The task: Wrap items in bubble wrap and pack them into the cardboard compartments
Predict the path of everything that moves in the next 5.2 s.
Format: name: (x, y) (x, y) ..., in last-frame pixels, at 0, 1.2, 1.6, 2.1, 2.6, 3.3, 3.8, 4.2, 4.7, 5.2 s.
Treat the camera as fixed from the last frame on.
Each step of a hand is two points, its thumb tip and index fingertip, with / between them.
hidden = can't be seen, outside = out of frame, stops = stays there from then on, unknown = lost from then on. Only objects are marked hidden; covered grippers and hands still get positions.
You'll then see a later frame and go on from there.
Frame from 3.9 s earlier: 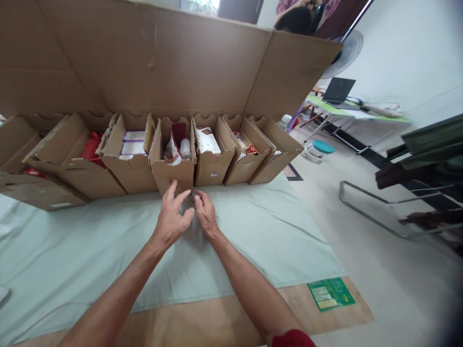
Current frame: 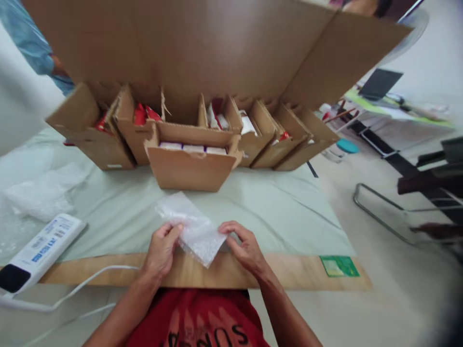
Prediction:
square bubble wrap sheet: (191, 228) (208, 240) (214, 237) (222, 230) (214, 243) (210, 239) (212, 223) (215, 221) (213, 222) (215, 226)
left hand: (186, 225)/(184, 225) (195, 256)/(190, 255) (177, 254)/(173, 235) (204, 228)/(201, 209) (207, 227)/(204, 207) (200, 265)/(204, 242) (187, 228)/(184, 229) (190, 216)/(186, 220) (194, 216)/(185, 204) (190, 219)/(186, 224)
right hand: (227, 236)/(220, 237) (237, 228)/(236, 213) (246, 211)/(248, 195) (237, 222)/(236, 206) (217, 222)/(212, 206) (244, 261)/(232, 258) (239, 228)/(236, 219) (242, 228)/(241, 213) (235, 226)/(233, 215) (236, 222)/(238, 220)

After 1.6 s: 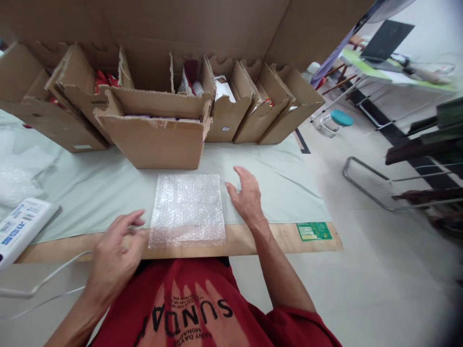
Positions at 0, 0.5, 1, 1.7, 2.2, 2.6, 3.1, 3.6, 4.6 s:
square bubble wrap sheet: (188, 209) (201, 203) (192, 215) (188, 212) (189, 197) (194, 196) (192, 196) (195, 200) (156, 101)
left hand: (148, 226)/(146, 209) (182, 203)/(179, 185) (185, 201)/(183, 183) (177, 235)/(183, 215) (162, 203)/(162, 204) (169, 192)/(166, 197) (173, 192)/(164, 182) (168, 196)/(166, 200) (112, 83)/(118, 86)
right hand: (223, 183)/(226, 167) (216, 195)/(216, 180) (195, 196)/(190, 181) (220, 229)/(209, 227) (214, 200)/(214, 192) (220, 200)/(221, 186) (213, 198)/(212, 188) (216, 196)/(218, 193) (198, 107)/(197, 108)

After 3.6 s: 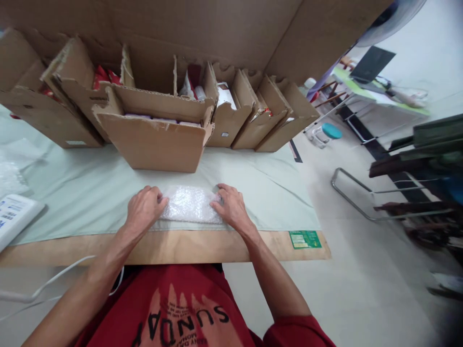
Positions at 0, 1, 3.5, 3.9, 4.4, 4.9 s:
cardboard box with white and purple packs: (159, 131) (159, 131) (161, 176) (162, 187) (157, 186) (154, 159)
square bubble wrap sheet: (191, 204) (162, 105) (163, 168) (164, 179) (159, 181) (158, 157)
left hand: (164, 199)/(161, 203) (115, 82)/(122, 84) (126, 193)/(114, 164) (129, 205)/(110, 172) (123, 211)/(99, 179) (110, 197)/(68, 153)
right hand: (213, 201)/(215, 198) (201, 112)/(199, 113) (213, 200)/(220, 173) (214, 210)/(225, 184) (211, 216)/(224, 188) (222, 189)/(236, 154)

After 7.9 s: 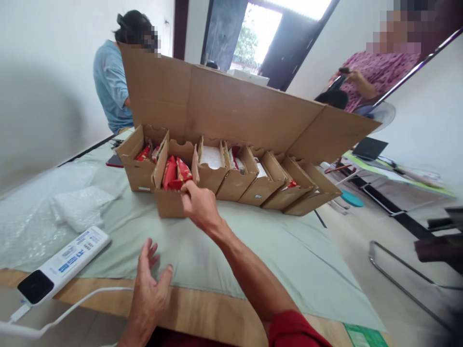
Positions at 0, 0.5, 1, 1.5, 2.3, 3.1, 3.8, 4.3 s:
cardboard box with red snack packets: (175, 178) (213, 236) (233, 201) (227, 200) stops
long bubble wrap sheet: (81, 202) (81, 202) (81, 202) (81, 202) (102, 178) (260, 274) (299, 303) (289, 288)
folded bubble wrap piece: (78, 212) (78, 212) (78, 212) (78, 212) (92, 211) (138, 231) stops
left hand: (167, 260)/(148, 240) (186, 261)/(165, 236) (208, 224)/(189, 203) (200, 285)/(201, 264) (184, 276)/(188, 252) (209, 289)/(212, 275) (250, 282)/(245, 280) (270, 253)/(262, 253)
right hand: (185, 195)/(180, 194) (266, 265)/(262, 230) (253, 224)/(249, 218) (170, 229)/(163, 230) (144, 198)/(139, 182) (304, 299)/(304, 287) (362, 339)/(324, 326) (281, 281)/(281, 251)

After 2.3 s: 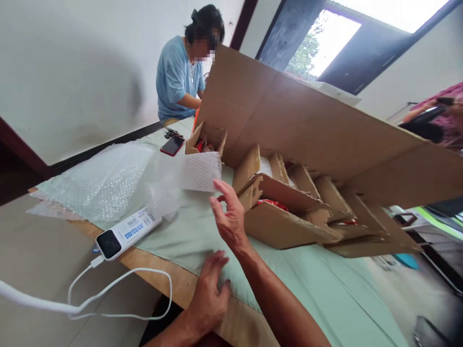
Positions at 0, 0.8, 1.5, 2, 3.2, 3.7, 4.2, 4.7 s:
long bubble wrap sheet: (194, 172) (311, 312) outside outside (266, 284) (269, 289) (273, 300) (297, 313)
folded bubble wrap piece: (163, 196) (185, 223) stops
left hand: (223, 281)/(229, 259) (254, 307)/(257, 294) (313, 322)/(299, 315) (349, 301)/(329, 294) (253, 288)/(254, 263) (258, 298)/(258, 269) outside/(257, 294) (243, 285)/(229, 278)
right hand: (212, 198)/(211, 181) outside/(359, 346) outside (356, 338)/(355, 302) (270, 289)/(273, 267) (326, 338)/(326, 319) outside outside

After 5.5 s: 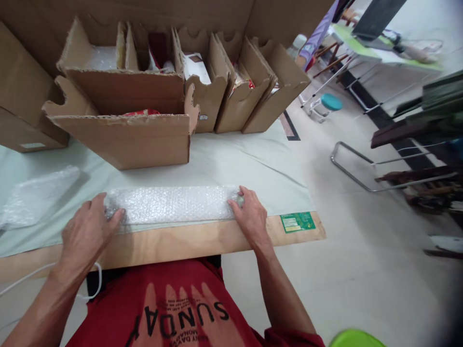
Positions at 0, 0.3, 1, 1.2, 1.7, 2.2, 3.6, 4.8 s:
long bubble wrap sheet: (174, 204) (170, 207) (184, 235) (177, 239) (178, 207) (179, 202) (174, 202) (162, 219)
left hand: (119, 206)/(108, 196) (108, 206)/(105, 211) (168, 193)/(176, 180) (165, 247)/(178, 243) (159, 236)/(165, 239) (162, 221)/(163, 207) (157, 230)/(165, 227) (157, 215)/(160, 206)
right hand: (231, 197)/(236, 187) (224, 199)/(228, 205) (208, 281)/(206, 281) (199, 295)/(195, 290) (199, 232)/(182, 231) (186, 211)/(197, 190) (184, 226)/(183, 206) (177, 217)/(176, 211)

